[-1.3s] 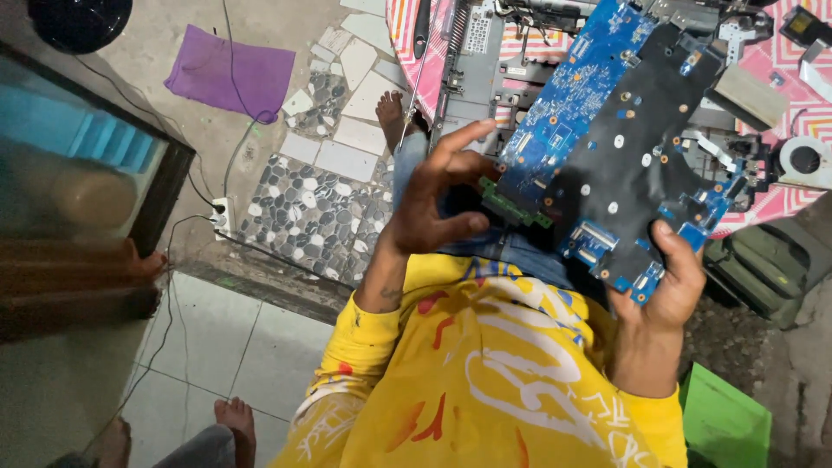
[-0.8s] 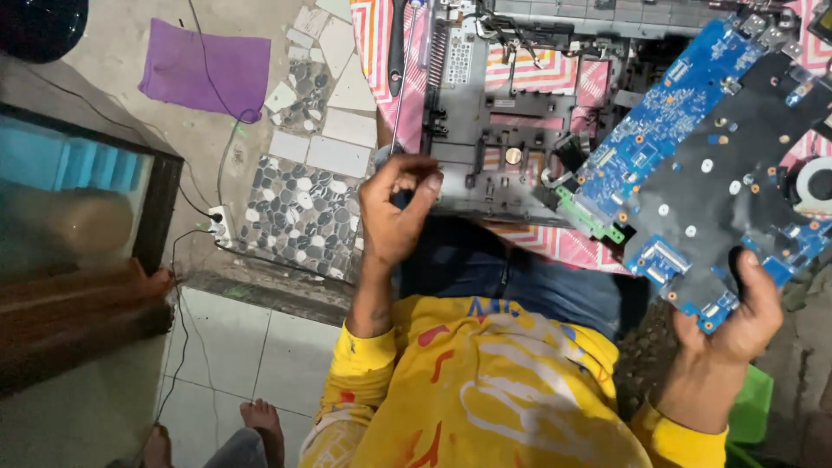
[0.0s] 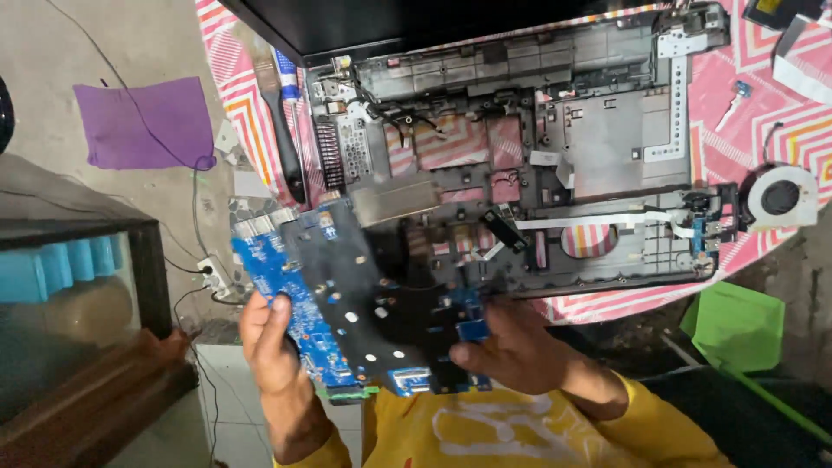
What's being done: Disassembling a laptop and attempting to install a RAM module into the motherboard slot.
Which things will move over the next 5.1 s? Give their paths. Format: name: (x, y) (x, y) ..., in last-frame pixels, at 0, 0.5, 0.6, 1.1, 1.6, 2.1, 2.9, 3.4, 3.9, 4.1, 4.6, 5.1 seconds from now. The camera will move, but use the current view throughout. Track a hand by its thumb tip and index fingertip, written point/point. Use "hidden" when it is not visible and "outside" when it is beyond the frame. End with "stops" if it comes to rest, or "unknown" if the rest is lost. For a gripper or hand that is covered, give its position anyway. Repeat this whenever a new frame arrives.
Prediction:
blue and black laptop motherboard: (354, 292) (341, 250) (350, 241) (437, 193) (456, 179) (463, 197) stops
small green circuit board with white ribbon cable: (503, 230) (498, 236) (498, 236) (627, 247) (521, 285) (434, 302) (424, 290) (421, 298) (443, 273) (435, 299) (440, 310) (418, 295)
left hand: (281, 304)/(290, 279) (262, 272)/(272, 252) (270, 257)/(280, 242) (360, 204)/(370, 181) (395, 225)/(353, 167) (382, 291)/(377, 273) (383, 305)/(391, 281) (392, 303)/(390, 297) (390, 307)/(379, 296) (392, 312)/(390, 293) (397, 322)/(400, 314) (375, 318)/(395, 295)
right hand: (460, 354)/(449, 325) (506, 258)/(512, 230) (509, 258)/(521, 238) (642, 255)/(660, 244) (553, 292)/(548, 281) (461, 314)/(460, 298) (461, 304)/(450, 277) (455, 305)/(447, 293) (465, 299)/(465, 288) (473, 299)/(461, 299) (469, 319)/(464, 326) (438, 312)/(436, 309)

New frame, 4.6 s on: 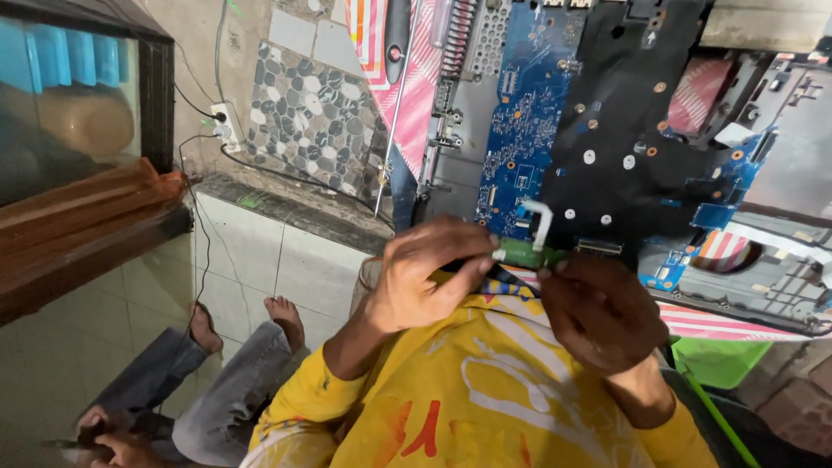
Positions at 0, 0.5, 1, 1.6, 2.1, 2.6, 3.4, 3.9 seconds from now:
small green circuit board with white ribbon cable: (530, 255) (516, 232) (513, 228) (511, 232) (508, 234) (507, 226) (503, 231) (501, 230)
left hand: (490, 255)/(495, 247) (477, 244)/(495, 223) (479, 232)/(485, 217) (470, 238)/(487, 217) (470, 235)/(479, 216) (469, 229)/(475, 216) (468, 229)/(471, 217) (465, 232)/(468, 219)
right hand: (551, 274)/(549, 280) (532, 257)/(528, 253) (552, 239)/(546, 226) (537, 244)/(541, 225) (537, 241)/(549, 232) (539, 234)/(546, 219) (545, 238)/(539, 223) (538, 232)/(541, 221)

